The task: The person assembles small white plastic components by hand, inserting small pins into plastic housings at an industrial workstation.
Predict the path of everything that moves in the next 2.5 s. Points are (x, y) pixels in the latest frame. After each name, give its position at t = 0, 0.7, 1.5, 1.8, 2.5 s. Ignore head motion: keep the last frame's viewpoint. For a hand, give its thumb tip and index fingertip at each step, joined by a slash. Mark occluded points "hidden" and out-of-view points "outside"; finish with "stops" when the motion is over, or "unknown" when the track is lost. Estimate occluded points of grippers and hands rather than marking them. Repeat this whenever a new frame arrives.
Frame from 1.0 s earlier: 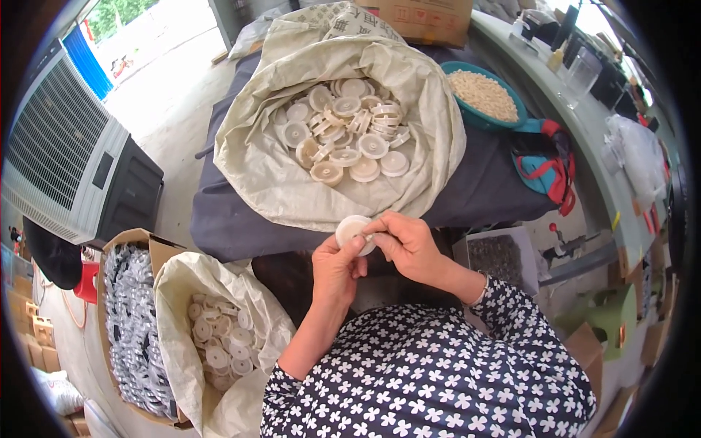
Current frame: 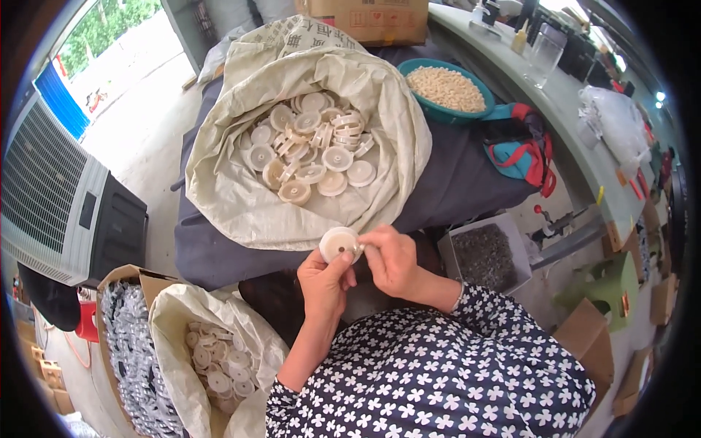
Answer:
round white plastic housing: (340, 245) (317, 254) (201, 339) (211, 334) hidden
left hand: (349, 251)/(346, 245) (321, 256)/(325, 253) (201, 338)/(201, 333) (211, 337)/(210, 336) (187, 309)/(179, 303)
right hand: (373, 233)/(368, 227) (386, 171)/(379, 157) (355, 241)/(352, 237) (369, 236)/(367, 230) (438, 214)/(438, 212)

